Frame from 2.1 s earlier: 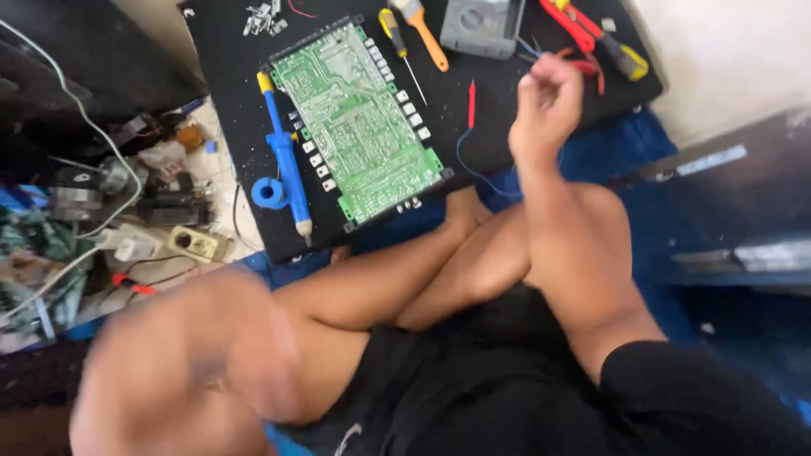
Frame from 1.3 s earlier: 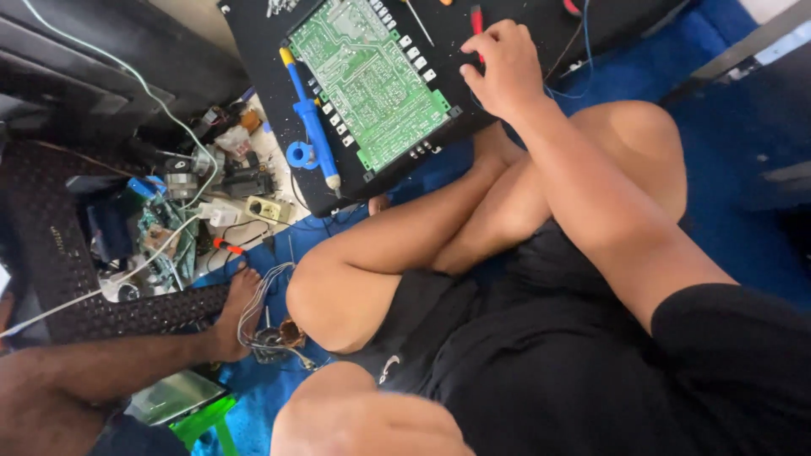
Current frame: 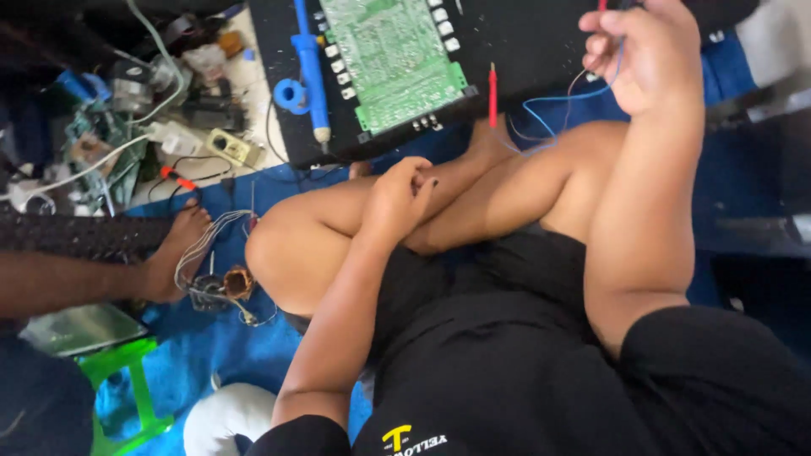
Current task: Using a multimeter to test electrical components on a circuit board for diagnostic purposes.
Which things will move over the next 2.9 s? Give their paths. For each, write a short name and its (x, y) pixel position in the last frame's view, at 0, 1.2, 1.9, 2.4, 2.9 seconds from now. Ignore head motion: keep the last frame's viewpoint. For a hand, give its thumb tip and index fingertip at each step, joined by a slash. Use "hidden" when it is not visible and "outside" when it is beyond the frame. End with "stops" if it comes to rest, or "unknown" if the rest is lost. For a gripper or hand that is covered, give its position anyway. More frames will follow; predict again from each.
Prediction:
left hand: (429, 185)/(426, 166) (331, 209)/(327, 213) (379, 267)/(376, 260) (389, 239)/(388, 229) (399, 218)/(398, 213)
right hand: (617, 23)/outside outside (478, 53)/(485, 44) (409, 234)/(375, 208) (450, 198)/(429, 192)

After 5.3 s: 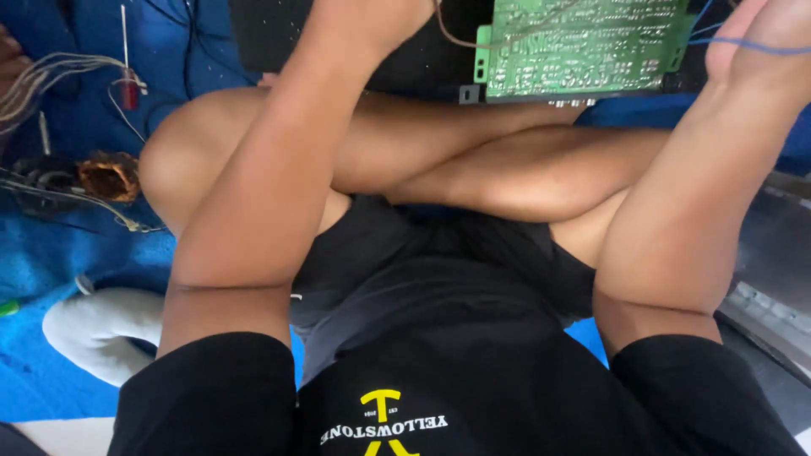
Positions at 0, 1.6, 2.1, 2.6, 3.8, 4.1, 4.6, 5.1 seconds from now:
left hand: outside (332, 48)/(342, 43) (338, 42)/(351, 39) outside outside outside outside outside

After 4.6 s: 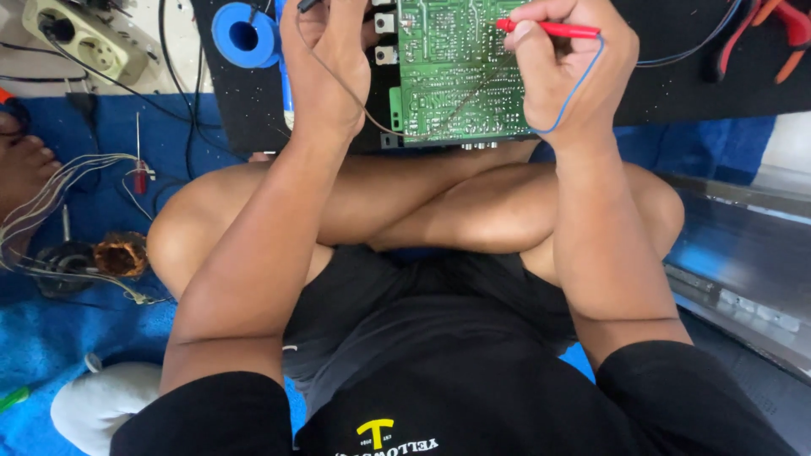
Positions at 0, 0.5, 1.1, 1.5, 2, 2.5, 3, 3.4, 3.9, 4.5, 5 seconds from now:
red multimeter probe with blue lead: (551, 29) (542, 40) (541, 28) (542, 31) (552, 23) (552, 25) (546, 29) (549, 33) (522, 46) (534, 46) (515, 52)
left hand: outside outside outside outside/(375, 4) outside outside outside outside/(377, 4) (365, 2)/outside (367, 3)/(372, 14) (368, 4)/(371, 5)
right hand: (528, 24)/(522, 19) (516, 32)/(514, 28) (515, 26)/(519, 13) (515, 25)/(513, 19) (527, 20)/(522, 14) (530, 24)/(521, 19) (519, 28)/(514, 27) (527, 29)/(525, 20) (493, 46)/(495, 36) (504, 44)/(502, 40) (488, 51)/(487, 43)

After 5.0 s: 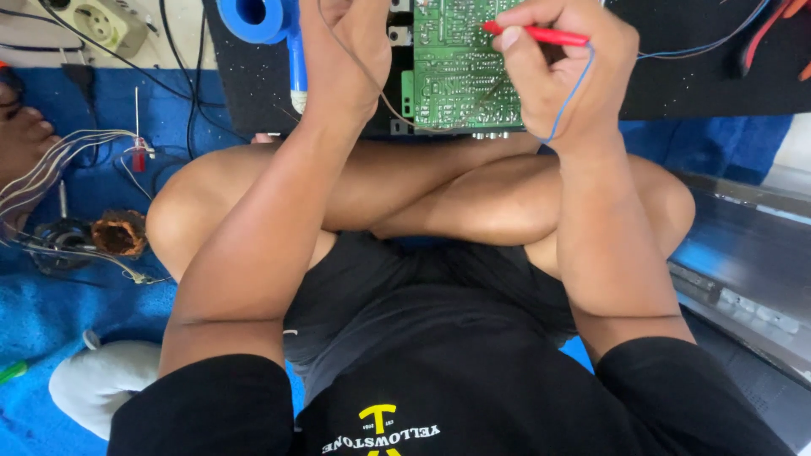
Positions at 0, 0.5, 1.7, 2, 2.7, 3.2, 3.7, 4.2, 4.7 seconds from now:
red multimeter probe with blue lead: (539, 34) (543, 35) (525, 28) (523, 30) (549, 28) (649, 7) (618, 31) (612, 31) (608, 30)
right hand: (510, 33)/(509, 23) (512, 30)/(512, 23) (496, 26)/(497, 8) (494, 32)/(496, 13) (521, 25)/(528, 11) outside (597, 32)/(585, 26) (593, 31)/(581, 27) (585, 28)/(570, 28)

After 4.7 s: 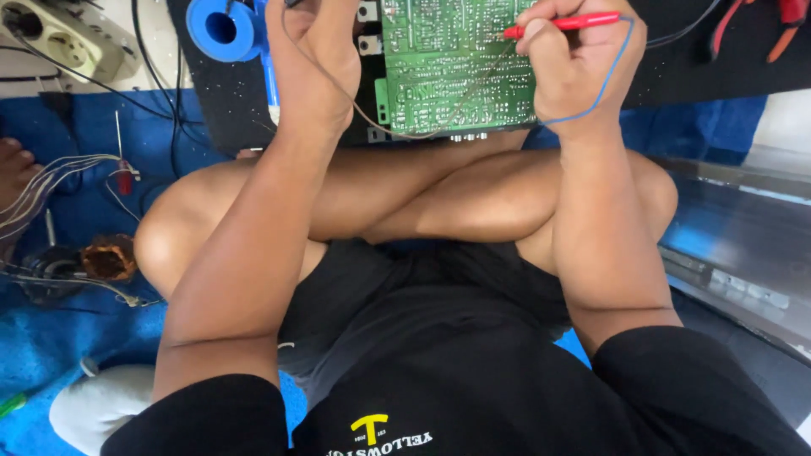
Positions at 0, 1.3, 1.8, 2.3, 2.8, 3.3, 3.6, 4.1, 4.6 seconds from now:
red multimeter probe with blue lead: (565, 24) (562, 34) (559, 37) (557, 36) (555, 36) (543, 37) stops
right hand: (543, 24)/(528, 25) (538, 34)/(530, 28) (534, 40)/(523, 34) (531, 37)/(520, 35) (533, 39)/(521, 32) (512, 34)/(508, 33) (520, 41)/(508, 40) (514, 51)/(504, 48) (516, 43)/(502, 37)

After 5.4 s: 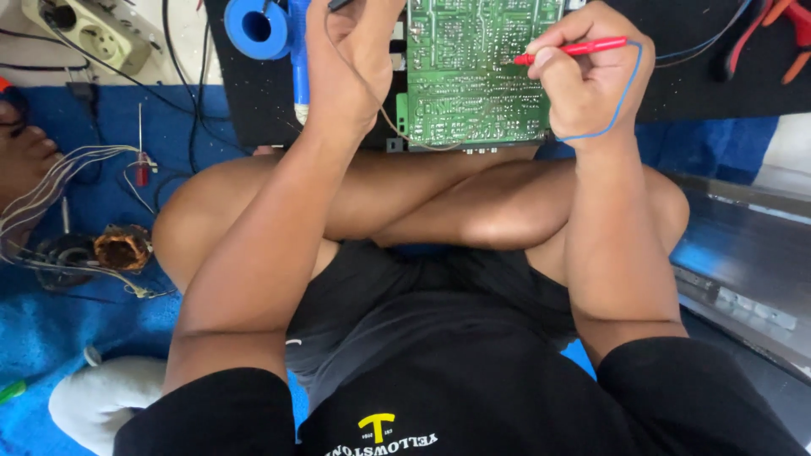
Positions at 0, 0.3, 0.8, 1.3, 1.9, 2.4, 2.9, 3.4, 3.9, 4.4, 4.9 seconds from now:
red multimeter probe with blue lead: (574, 51) (582, 26) (698, 2) outside outside outside (787, 29) outside outside outside outside
black multimeter probe with brown lead: (340, 4) outside outside outside outside outside outside (500, 33) outside outside outside
green circuit board: (479, 51) (479, 51) (479, 51) outside hidden hidden hidden hidden hidden hidden hidden
left hand: (394, 1)/outside outside outside outside outside outside outside (550, 33)/outside outside outside outside
right hand: (549, 57)/(543, 47) (556, 24)/(546, 0) outside (553, 26)/outside outside outside (780, 41)/(738, 9) outside outside outside outside

